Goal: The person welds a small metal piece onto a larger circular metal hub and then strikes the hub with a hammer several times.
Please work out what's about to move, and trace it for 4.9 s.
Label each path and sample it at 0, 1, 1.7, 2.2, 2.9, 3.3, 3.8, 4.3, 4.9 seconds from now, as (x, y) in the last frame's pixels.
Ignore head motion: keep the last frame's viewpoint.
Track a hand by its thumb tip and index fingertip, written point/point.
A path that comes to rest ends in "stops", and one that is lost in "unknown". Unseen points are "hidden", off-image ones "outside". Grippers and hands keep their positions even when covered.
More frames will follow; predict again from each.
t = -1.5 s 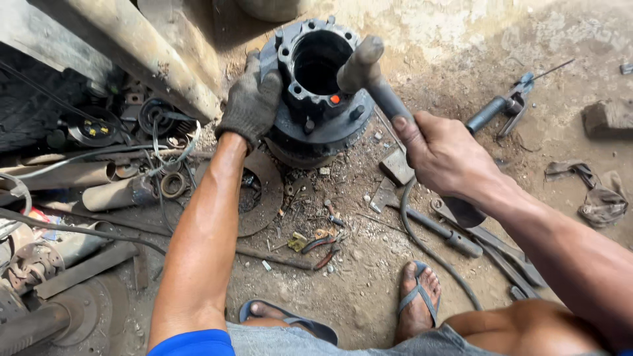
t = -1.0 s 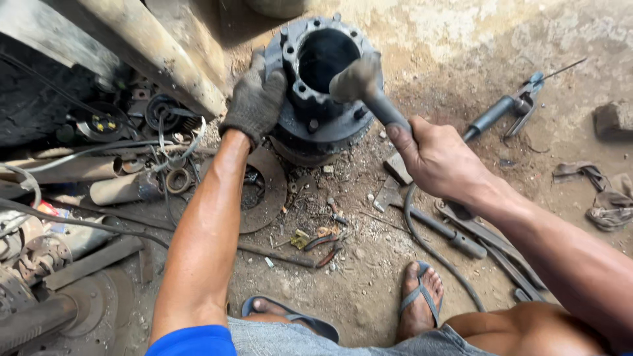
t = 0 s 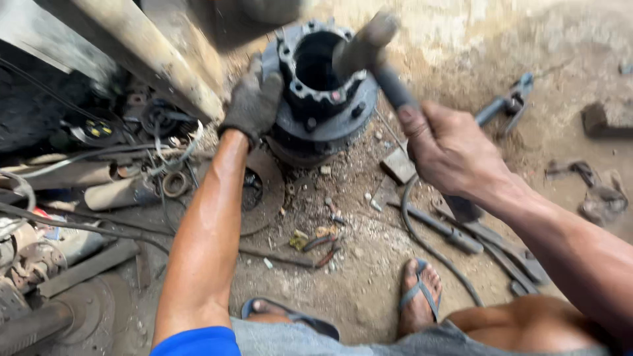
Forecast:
ball-peen hammer: (404, 104) (397, 120) (411, 163) (420, 162) (434, 140) (451, 100) (393, 111) (404, 110) (395, 123)
left hand: (278, 76)/(261, 55) (283, 73)/(262, 54) (272, 63)/(267, 70) (276, 60)/(272, 54) (274, 68)/(274, 62) (274, 65)/(274, 59) (272, 68)/(275, 65) (276, 69)/(270, 58) (277, 71)/(272, 59)
right hand: (403, 119)/(417, 151) (403, 134)/(410, 153) (417, 149)/(426, 142) (418, 158)/(431, 153) (421, 163)/(434, 175) (453, 124)/(449, 151) (387, 116)/(406, 150) (400, 114)/(411, 152) (389, 108)/(408, 162)

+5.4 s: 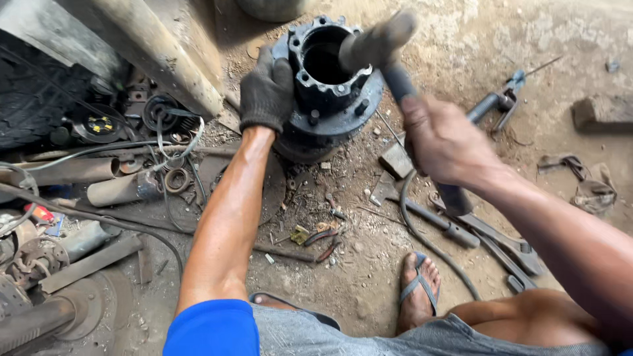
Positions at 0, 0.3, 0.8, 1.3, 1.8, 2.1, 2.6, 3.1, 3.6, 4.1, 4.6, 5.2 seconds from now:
ball-peen hammer: (408, 99) (402, 111) (419, 164) (441, 206) (426, 245) (386, 244) (392, 236) stops
welding electrode holder with rod: (498, 99) (498, 99) (498, 99) (498, 99) (498, 99) (498, 99) (498, 99) (514, 83) (521, 97) (586, 62) (477, 34) (429, 93)
left hand: (280, 63)/(275, 52) (282, 65)/(273, 51) (283, 65)/(282, 68) (277, 60)/(281, 67) (278, 62)/(269, 53) (276, 60)/(279, 61) (278, 58)/(273, 63) (245, 63)/(255, 72) (213, 135)/(223, 130) (390, 148)/(364, 171) (372, 138)/(353, 111) (380, 148)/(349, 131)
right hand: (402, 106)/(416, 143) (398, 104)/(412, 142) (418, 155)/(424, 155) (445, 214)/(453, 209) (425, 265)/(435, 261) (391, 257)/(395, 252) (399, 238)/(405, 231) (453, 118)/(474, 130) (467, 116)/(506, 121) (579, 90)/(571, 107) (392, 260)/(433, 280) (484, 159)/(512, 103)

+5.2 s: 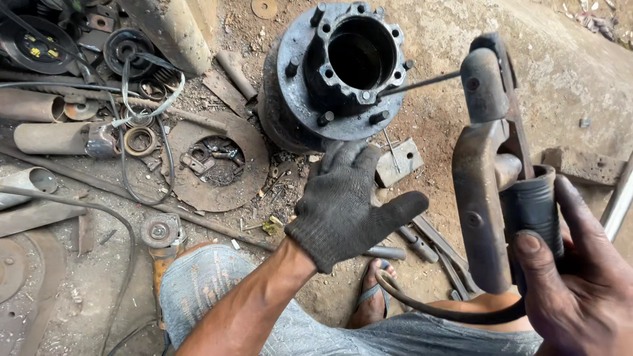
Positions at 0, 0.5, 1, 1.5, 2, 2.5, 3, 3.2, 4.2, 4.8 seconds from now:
welding electrode holder with rod: (509, 173) (498, 171) (479, 166) (476, 168) (469, 169) (468, 169) (476, 170) (473, 171) (485, 174) (462, 175)
left hand: (423, 203)/(379, 160) (420, 205)/(375, 139) (423, 232)/(370, 128) (451, 267)/(432, 248) (449, 263)/(426, 247) (445, 262)/(423, 251) (452, 267)/(435, 250) (453, 269)/(436, 248) (448, 269)/(444, 255) (440, 265)/(419, 255)
right hand: (525, 241)/(565, 186) (514, 242)/(556, 190) (496, 235)/(539, 188) (492, 239)/(536, 192) (485, 232)/(528, 187) (485, 233)/(524, 187) (489, 241)/(536, 192) (487, 239)/(532, 194) (486, 245)/(543, 199) (474, 239)/(516, 198)

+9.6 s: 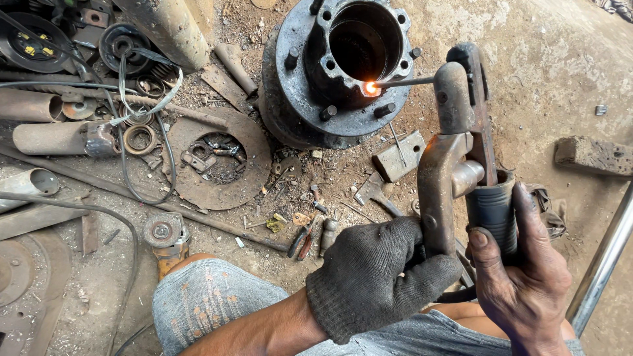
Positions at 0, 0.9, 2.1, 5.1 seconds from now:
yellow angle grinder: (166, 247) (166, 247) (166, 247) outside
left hand: (454, 268)/(432, 252) (453, 262)/(429, 258) (453, 267)/(427, 261) (98, 343)/outside

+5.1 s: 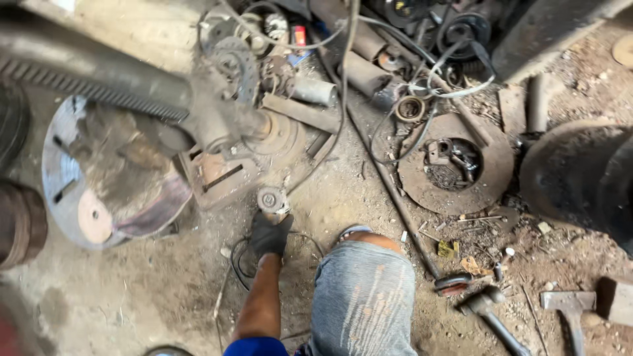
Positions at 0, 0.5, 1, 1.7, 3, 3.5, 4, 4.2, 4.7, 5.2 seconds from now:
yellow angle grinder: (272, 210) (246, 228) hidden hidden hidden hidden hidden hidden hidden hidden
left hand: (295, 221)/(270, 220) (282, 198)/(268, 194) (455, 169)/(461, 171) outside outside outside outside outside outside outside

